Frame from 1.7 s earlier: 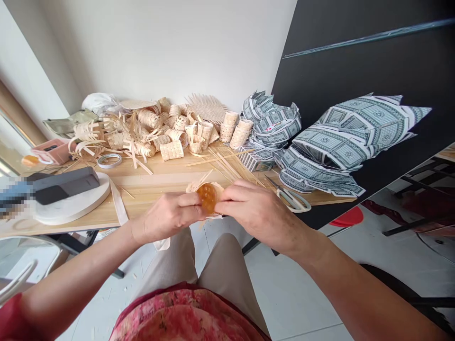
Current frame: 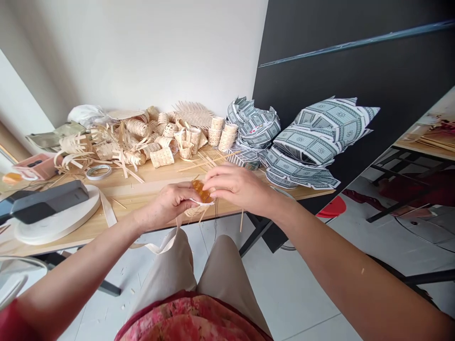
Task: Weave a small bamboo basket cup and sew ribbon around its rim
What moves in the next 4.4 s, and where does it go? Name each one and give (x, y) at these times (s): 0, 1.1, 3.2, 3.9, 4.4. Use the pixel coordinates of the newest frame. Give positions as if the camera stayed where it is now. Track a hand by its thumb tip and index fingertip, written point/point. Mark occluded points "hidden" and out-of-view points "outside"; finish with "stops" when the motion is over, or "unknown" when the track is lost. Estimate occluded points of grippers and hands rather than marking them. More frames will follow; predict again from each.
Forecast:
small woven bamboo cup: (199, 196) (192, 191) (175, 184) (190, 192) (189, 193)
cream ribbon: (156, 250) (155, 251) (116, 244) (122, 247) (120, 249)
sewing needle with dark thread: (215, 214) hidden (275, 220) (195, 201) (193, 203)
left hand: (201, 204)/(204, 207) (192, 194)/(194, 198) (171, 186)/(170, 189) (185, 197)/(184, 198) (183, 198)/(182, 199)
right hand: (206, 193)/(206, 200) (196, 197)/(196, 203) (290, 231)/(284, 226) (208, 198)/(199, 207) (205, 200)/(194, 207)

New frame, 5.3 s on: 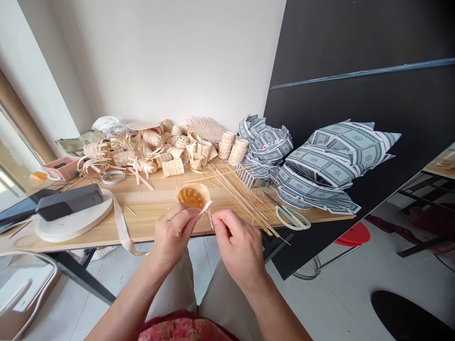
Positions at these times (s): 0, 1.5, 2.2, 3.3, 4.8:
small woven bamboo cup: (193, 199) (193, 195) (186, 187) (196, 192) (183, 208)
cream ribbon: (136, 253) (135, 253) (159, 263) (157, 263) (141, 267)
sewing needle with dark thread: (210, 219) (207, 217) (205, 233) (200, 241) hidden
left hand: (197, 213)/(202, 215) (194, 210)/(199, 210) (187, 202)/(192, 202) (198, 216)/(198, 219) (184, 210)/(181, 213)
right hand: (220, 216)/(214, 226) (213, 220)/(210, 229) (210, 234)/(205, 223) (207, 205)/(207, 217) unknown

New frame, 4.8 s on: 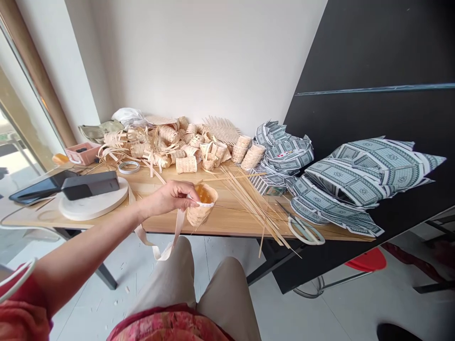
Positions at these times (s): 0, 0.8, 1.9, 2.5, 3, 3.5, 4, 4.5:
small woven bamboo cup: (201, 204) (226, 212) (217, 212) (223, 227) (229, 227) (226, 220) (224, 204) (229, 202)
cream ribbon: (158, 254) (175, 250) (176, 255) (169, 253) (176, 254) stops
left hand: (203, 205)/(197, 208) (212, 227)/(220, 234) (208, 233)/(211, 235) (220, 233)/(224, 242) (229, 237)/(230, 244) (226, 228)/(227, 236) (223, 216)/(226, 220) (224, 212)/(222, 224)

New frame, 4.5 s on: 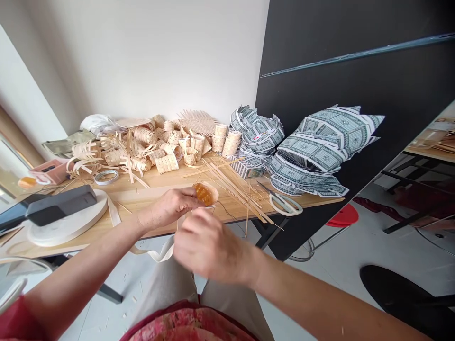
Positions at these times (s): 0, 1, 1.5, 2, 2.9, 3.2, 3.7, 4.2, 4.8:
small woven bamboo cup: (205, 195) (170, 178) (161, 179) (180, 189) (198, 197) (196, 195) stops
cream ribbon: (156, 257) (153, 257) (149, 259) (148, 261) (131, 251) stops
left hand: (201, 206)/(202, 218) (171, 188)/(179, 186) (162, 188)/(170, 186) (176, 190)/(174, 194) (198, 202)/(194, 203) (197, 202)/(195, 203) (196, 203)/(196, 205) stops

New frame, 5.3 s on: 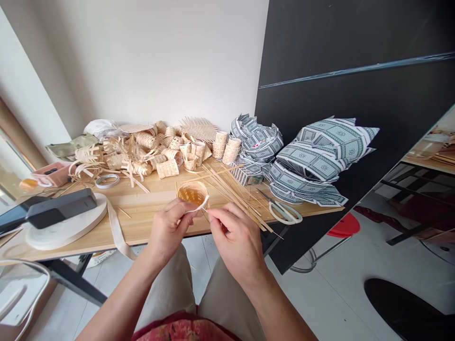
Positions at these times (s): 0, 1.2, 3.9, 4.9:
small woven bamboo cup: (193, 197) (191, 191) (206, 224) (230, 247)
cream ribbon: (132, 256) (158, 263) (151, 265) (162, 278)
sewing needle with dark thread: (205, 212) (220, 200) hidden (240, 294)
left hand: (194, 211)/(200, 214) (187, 212)/(199, 207) (209, 224)/(207, 226) (214, 238)/(209, 247)
right hand: (217, 214)/(205, 221) (229, 205)/(220, 205) (325, 199)/(329, 202) (237, 236)/(244, 245)

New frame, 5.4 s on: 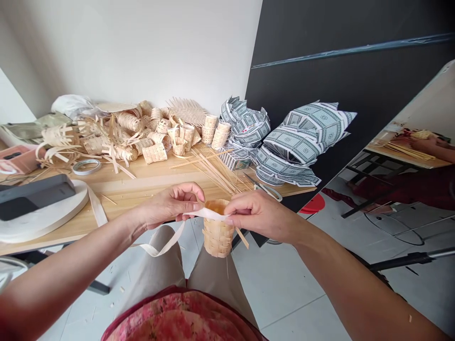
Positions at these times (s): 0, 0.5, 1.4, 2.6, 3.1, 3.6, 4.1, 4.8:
small woven bamboo cup: (218, 229) (214, 232) (214, 228) (193, 205) (182, 192) (182, 190) (182, 190) (190, 188)
cream ribbon: (154, 252) (154, 254) (151, 242) (149, 243) (148, 235) (150, 231) (151, 231) (150, 234)
sewing needle with dark thread: (227, 268) (227, 268) (227, 268) (227, 268) hidden hidden hidden (218, 192)
left hand: (205, 206)/(202, 203) (209, 208)/(204, 205) (202, 206)/(206, 212) (203, 190)/(198, 190) (186, 189)/(186, 192) (182, 191)/(183, 195) (185, 194)/(186, 193) (187, 200)/(183, 206)
right hand: (225, 219)/(228, 228) (222, 220)/(228, 228) (222, 217)/(227, 226) (202, 195)/(207, 202) (187, 190)/(190, 196) (187, 191)/(187, 197) (188, 193)/(187, 199) (237, 188)/(223, 198)

